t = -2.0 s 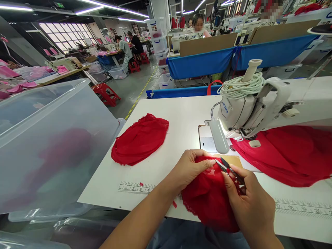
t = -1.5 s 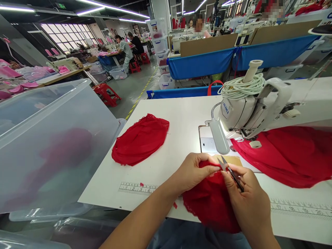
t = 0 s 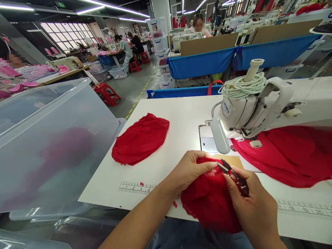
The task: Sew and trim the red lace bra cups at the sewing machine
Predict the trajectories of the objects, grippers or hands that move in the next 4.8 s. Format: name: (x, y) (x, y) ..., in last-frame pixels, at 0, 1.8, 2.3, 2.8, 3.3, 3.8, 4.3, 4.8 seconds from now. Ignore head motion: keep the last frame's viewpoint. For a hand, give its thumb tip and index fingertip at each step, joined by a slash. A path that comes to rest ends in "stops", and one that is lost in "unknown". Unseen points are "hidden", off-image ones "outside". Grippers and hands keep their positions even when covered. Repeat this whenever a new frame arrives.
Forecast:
red lace bra cup: (210, 197) (212, 198) (216, 194) (220, 191) (219, 202) (216, 203) (219, 205) (222, 198)
black thread snips: (233, 174) (241, 173) (221, 158) (244, 180) (242, 179) (232, 171) (245, 177) (249, 173)
left hand: (223, 165)/(218, 168) (227, 170)/(216, 178) unknown
right hand: (226, 175)/(231, 170) (230, 166)/(231, 169) (229, 162)/(229, 160) (235, 177)/(233, 179) (239, 180)/(233, 169) (233, 174)/(229, 165) (229, 169)/(226, 170) (237, 165)/(233, 165)

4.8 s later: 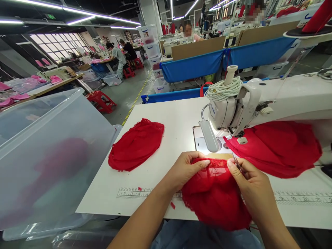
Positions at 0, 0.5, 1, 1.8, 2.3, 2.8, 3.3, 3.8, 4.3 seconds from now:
red lace bra cup: (215, 194) (210, 195) (209, 195) (211, 198) (212, 199) (218, 187) (216, 194) (216, 193) (210, 191)
black thread snips: (239, 168) (229, 172) (229, 172) (231, 176) (231, 179) (237, 173) (243, 168) (244, 169) (227, 173)
left hand: (214, 161)/(210, 165) (212, 158)/(209, 170) (210, 158)/(207, 171) (218, 168)/(224, 176) (218, 179)/(221, 170) (209, 168)/(220, 167) (212, 168)/(219, 160) (211, 159)/(207, 168) (214, 162)/(211, 167)
right hand: (227, 162)/(225, 162) (223, 172)/(224, 164) (221, 172)/(223, 165) (217, 167)/(217, 164) (224, 169)/(221, 172) (216, 224)/(211, 232) (226, 167)/(225, 171) (229, 165)/(231, 171) (224, 174)/(222, 162)

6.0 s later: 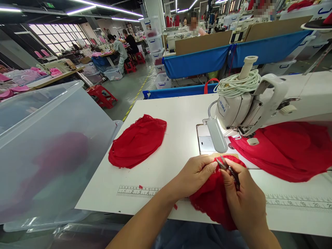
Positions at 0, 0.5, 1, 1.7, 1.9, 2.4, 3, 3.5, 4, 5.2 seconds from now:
red lace bra cup: (215, 194) (224, 194) (219, 200) (213, 198) (213, 197) (213, 198) (215, 197) (213, 197) (213, 196) (213, 200)
black thread snips: (232, 173) (244, 165) (242, 169) (237, 177) (235, 176) (241, 178) (252, 181) (237, 175) (235, 176) (231, 174)
left hand: (219, 162)/(213, 176) (218, 169)/(216, 178) (228, 173)/(222, 169) (225, 168)/(218, 168) (225, 167)/(219, 169) (226, 169)/(219, 170) (225, 167)/(217, 170) (223, 164)/(220, 167) (223, 164)/(219, 169) (223, 166)/(220, 170)
right hand: (224, 171)/(223, 163) (233, 162)/(230, 150) (229, 164)/(227, 168) (230, 176)/(229, 166) (229, 175)/(227, 166) (224, 171)/(227, 170) (238, 178)/(238, 189) (232, 173)/(230, 166) (227, 173)/(226, 167) (227, 173)/(224, 168)

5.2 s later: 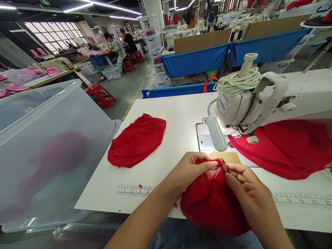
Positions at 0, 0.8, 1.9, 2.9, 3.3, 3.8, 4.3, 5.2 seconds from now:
black thread snips: (231, 172) (243, 175) (249, 170) (242, 167) (239, 167) (241, 172) (278, 194) (248, 176)
left hand: (223, 164)/(220, 168) (223, 165)/(226, 171) (225, 170)/(220, 179) (225, 175)/(218, 170) (216, 158)/(217, 168) (182, 139)/(183, 139) (207, 163)/(202, 164) (218, 169)/(225, 156)
right hand: (226, 171)/(224, 166) (227, 168)/(229, 168) (236, 161)/(238, 166) (228, 163)/(228, 166) (228, 163)/(224, 161) (227, 164)/(224, 161) (270, 194)/(265, 179) (225, 164)/(224, 164)

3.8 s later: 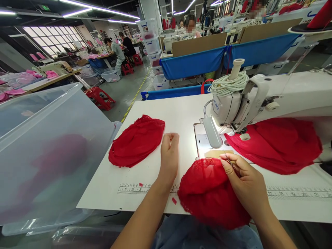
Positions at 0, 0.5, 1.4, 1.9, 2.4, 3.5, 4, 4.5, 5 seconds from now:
red lace bra cup: (212, 194) (215, 194) (213, 196) (212, 194) (213, 196) (220, 188) (229, 197) (233, 195) (233, 194)
black thread snips: (234, 166) (268, 186) (240, 169) (259, 180) (276, 189) (293, 189) stops
left hand: (180, 138)/(181, 138) (205, 160)/(200, 162) (214, 165)/(220, 153) (213, 163)/(212, 157) (204, 148)/(209, 147) (216, 171)/(217, 155) (212, 167)/(214, 172) (222, 161)/(215, 167) (218, 156)/(211, 167)
right hand: (222, 160)/(220, 158) (262, 187)/(259, 174) (220, 160)/(220, 161) unknown

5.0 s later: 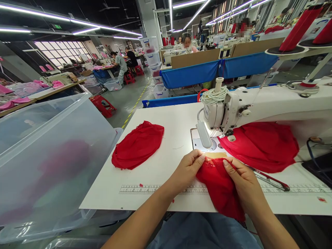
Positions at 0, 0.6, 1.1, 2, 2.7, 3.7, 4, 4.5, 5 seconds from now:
red lace bra cup: (222, 186) (218, 185) (218, 186) (218, 186) (211, 186) (208, 185) (207, 184) (209, 181) (209, 181)
black thread snips: (268, 178) (268, 178) (268, 178) hidden (221, 174) (214, 169) (213, 168) (226, 170) (232, 175)
left hand: (208, 154)/(204, 165) (196, 169)/(201, 170) (198, 168)/(203, 167) (194, 159)/(197, 162) (197, 157)/(198, 161) (198, 157)/(199, 162) (199, 159)/(201, 163) (187, 147)/(187, 152) (184, 151)/(185, 145)
right hand: (221, 162)/(214, 158) (225, 173)/(223, 178) (222, 172)/(225, 175) unknown

